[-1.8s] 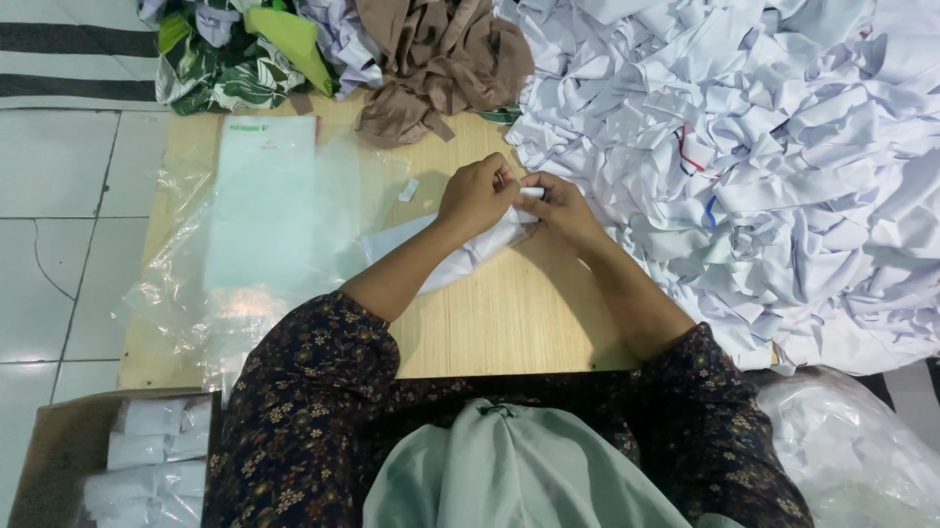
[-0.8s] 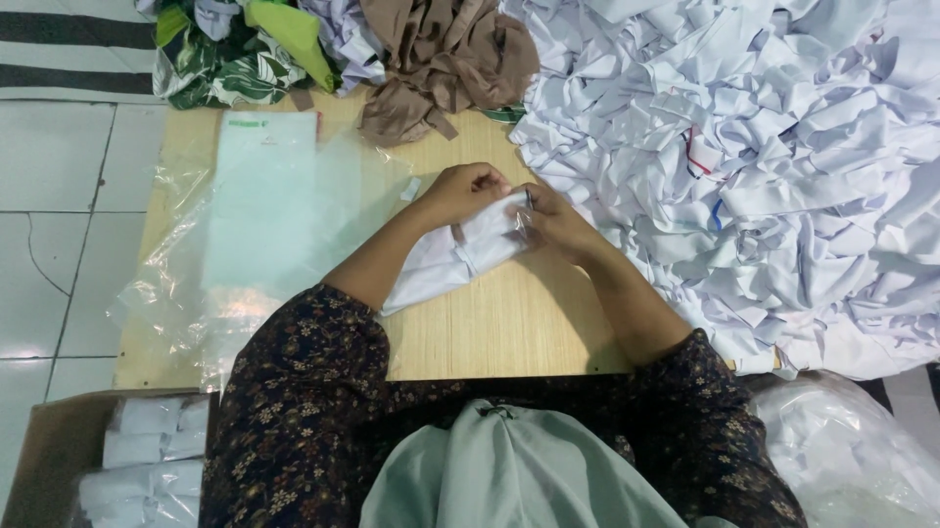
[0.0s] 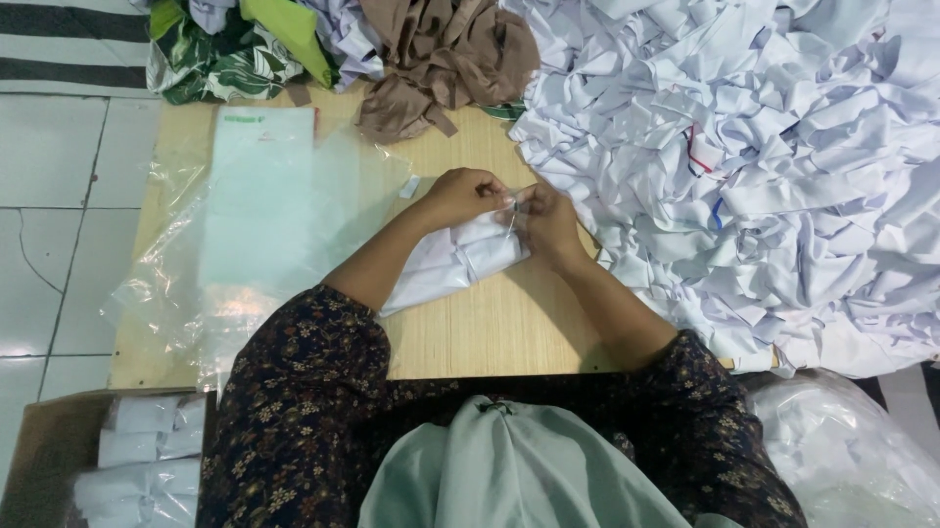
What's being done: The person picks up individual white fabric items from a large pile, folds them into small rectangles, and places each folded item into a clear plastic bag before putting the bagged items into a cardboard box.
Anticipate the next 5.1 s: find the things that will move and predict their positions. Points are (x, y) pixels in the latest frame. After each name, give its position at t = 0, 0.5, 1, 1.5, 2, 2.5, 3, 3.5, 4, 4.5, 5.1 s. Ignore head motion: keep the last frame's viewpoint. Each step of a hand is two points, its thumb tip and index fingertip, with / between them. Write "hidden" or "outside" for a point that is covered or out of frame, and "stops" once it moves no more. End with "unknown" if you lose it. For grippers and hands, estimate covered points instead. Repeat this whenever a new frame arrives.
clear plastic bag of folded white fabric: (452, 255) (454, 258) (470, 204) (469, 169) (462, 187) (472, 214) (493, 273) (481, 254) (481, 253) (483, 255) (487, 190)
left hand: (507, 203)/(504, 197) (509, 200)/(503, 196) (493, 123)/(484, 124) (443, 123)/(436, 121) (441, 144)/(434, 150) (461, 203)/(448, 155) (469, 197)/(468, 191) (447, 173)/(449, 166) (450, 185)/(449, 169) (438, 184)/(446, 187) (443, 126)/(451, 121)
right hand: (499, 215)/(511, 202) (507, 219)/(507, 198) (546, 143)/(554, 129) (530, 128)/(556, 118) (515, 153)/(526, 140) (511, 159)/(512, 160) (526, 177)/(532, 168) (490, 174)/(492, 166) (490, 179)/(489, 165) (498, 183)/(495, 180) (537, 119)/(540, 107)

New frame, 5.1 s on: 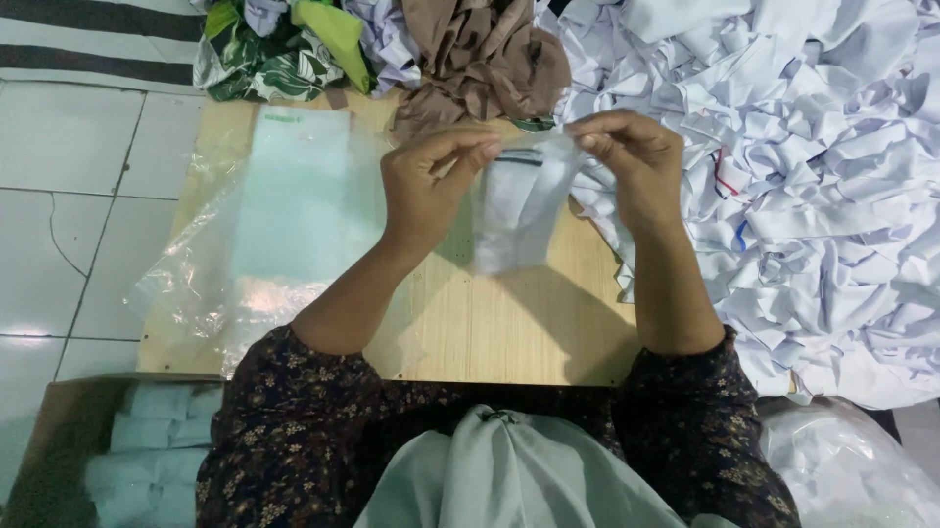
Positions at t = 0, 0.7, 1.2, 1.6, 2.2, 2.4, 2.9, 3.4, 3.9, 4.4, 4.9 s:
clear plastic bag of folded white fabric: (521, 202) (492, 257) (477, 265) (455, 310) outside outside outside outside outside outside hidden
left hand: (487, 139)/(494, 135) (480, 335)/(487, 332) (471, 316)/(475, 310) (472, 341)/(471, 317) (401, 513)/(387, 494) (301, 514)/(301, 500) outside outside (84, 516)/outside outside (91, 367)/(95, 362)
right hand: (574, 137)/(577, 126) (544, 306)/(538, 306) (530, 310)/(533, 294) (507, 345)/(501, 339) (410, 473)/(394, 484) (329, 438)/(331, 448) outside/(140, 518) outside outside outside (361, 447)/(336, 420)

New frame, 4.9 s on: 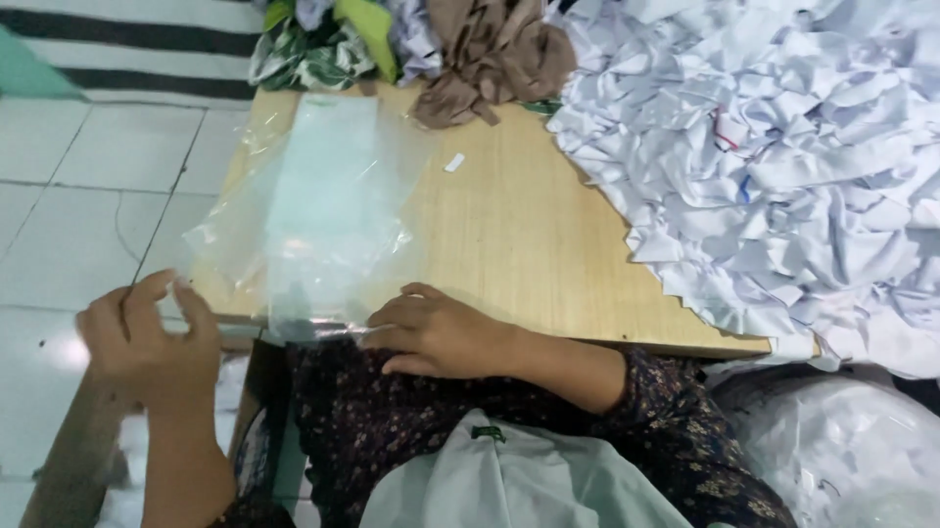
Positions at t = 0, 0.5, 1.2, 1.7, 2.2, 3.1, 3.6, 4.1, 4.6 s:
short wide white fabric strip: hidden hidden (880, 70) outside outside (916, 15) (860, 64) (800, 59) (594, 185)
left hand: (163, 280)/(166, 276) (648, 154)/(648, 152) (858, 53)/(868, 44) outside outside (844, 22)/outside (801, 41)/(765, 26) (764, 105)/(803, 28) (529, 209)/(523, 205)
right hand: (384, 368)/(363, 344) (638, 212)/(639, 195) (906, 69)/(930, 59) outside outside outside (929, 60)/(935, 39) (826, 42)/(811, 25) (664, 155)/(654, 136)

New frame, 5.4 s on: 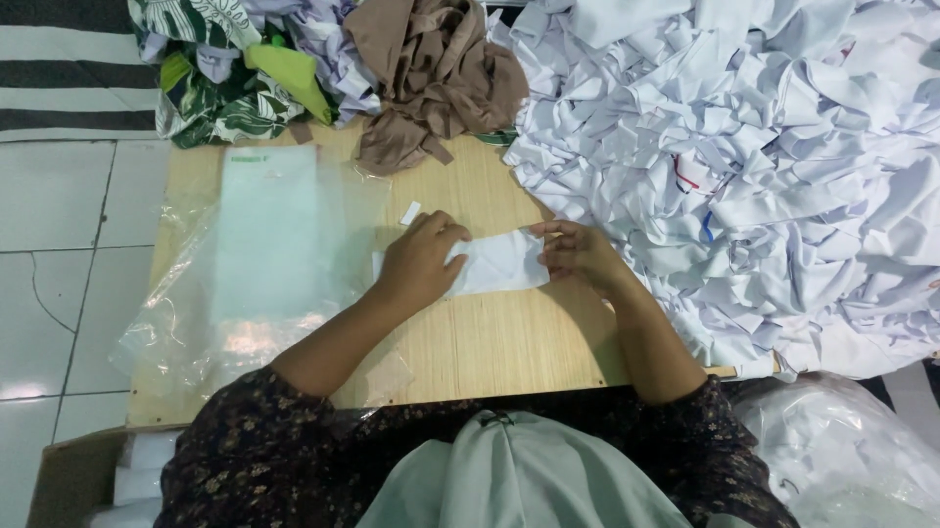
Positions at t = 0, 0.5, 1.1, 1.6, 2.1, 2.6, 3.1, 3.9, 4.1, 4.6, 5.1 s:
short wide white fabric strip: (470, 265) (466, 271) (482, 270) (488, 266) (490, 262) (478, 262) (469, 262) (545, 246) stops
left hand: (460, 256)/(465, 241) (520, 246)/(516, 240) (533, 258)/(537, 235) (538, 258)/(541, 231) (467, 269)/(475, 250) (422, 272)/(418, 260) (405, 268)/(394, 267) (492, 225)/(495, 204) (588, 199)/(593, 192) (762, 109)/(763, 78) (781, 82)/(766, 87)
right hand: (540, 262)/(534, 233) (538, 266)/(534, 233) (552, 253)/(545, 233) (542, 254)/(548, 247) (543, 262)/(550, 245) (539, 261)/(545, 249) (531, 265)/(535, 247) (623, 220)/(625, 208) (783, 133)/(773, 132) (850, 74)/(850, 79) (847, 85)/(850, 84)

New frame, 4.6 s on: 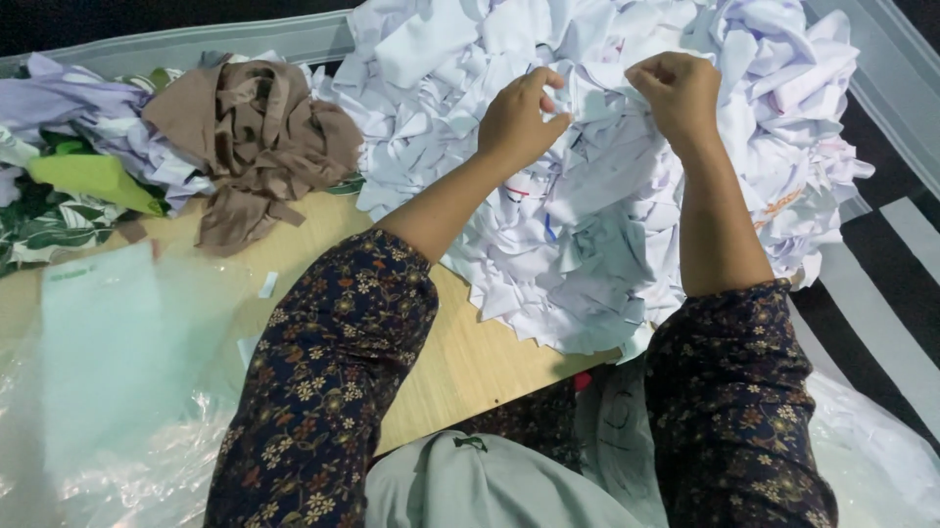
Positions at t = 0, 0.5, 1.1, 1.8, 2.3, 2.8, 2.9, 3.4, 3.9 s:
long narrow white fabric strip: hidden (618, 95) (628, 66) (608, 89) (608, 78) (602, 85) (600, 84) (463, 120) (283, 222)
left hand: (567, 117)/(558, 90) (583, 87)/(571, 94) (583, 63)/(571, 73) (568, 86)/(530, 116) (556, 62)/(535, 75) (611, 63)/(591, 60) (610, 55)/(607, 45) (382, 48)/(386, 24) (218, 197)/(212, 185)
right hand: (630, 71)/(633, 75) (636, 80)/(637, 78) (679, 45)/(681, 37) (656, 66)/(656, 60) (668, 68)/(664, 62) (608, 81)/(601, 39) (604, 90)/(587, 49) (565, 143)/(547, 136) (303, 250)/(291, 213)

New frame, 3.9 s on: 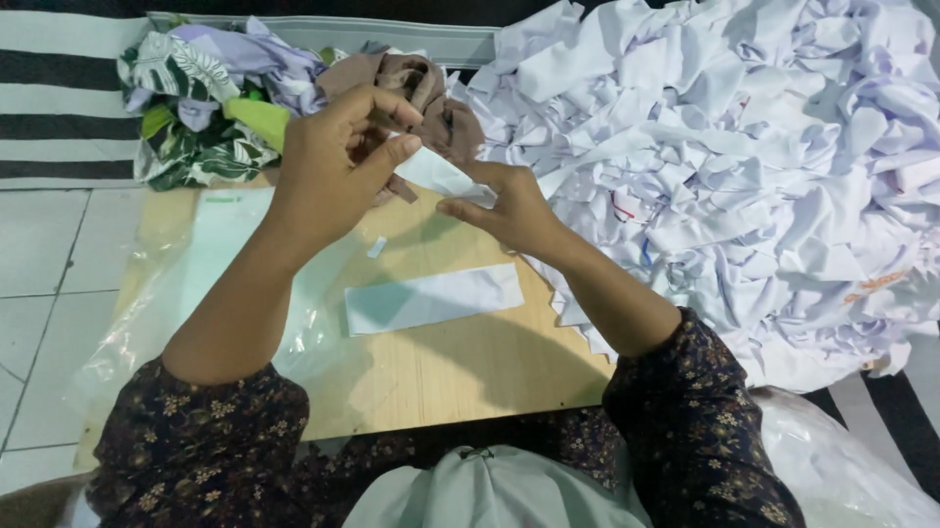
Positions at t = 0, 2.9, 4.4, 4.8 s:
long narrow white fabric strip: (444, 176) (251, 350) (458, 308) (325, 322)
left hand: (418, 138)/(415, 129) (36, 251)/(29, 250) (444, 296)/(445, 291) (477, 309)/(461, 320)
right hand: (442, 208)/(438, 174) (503, 284)/(510, 276) (487, 295)/(481, 283) (468, 333)/(472, 317)

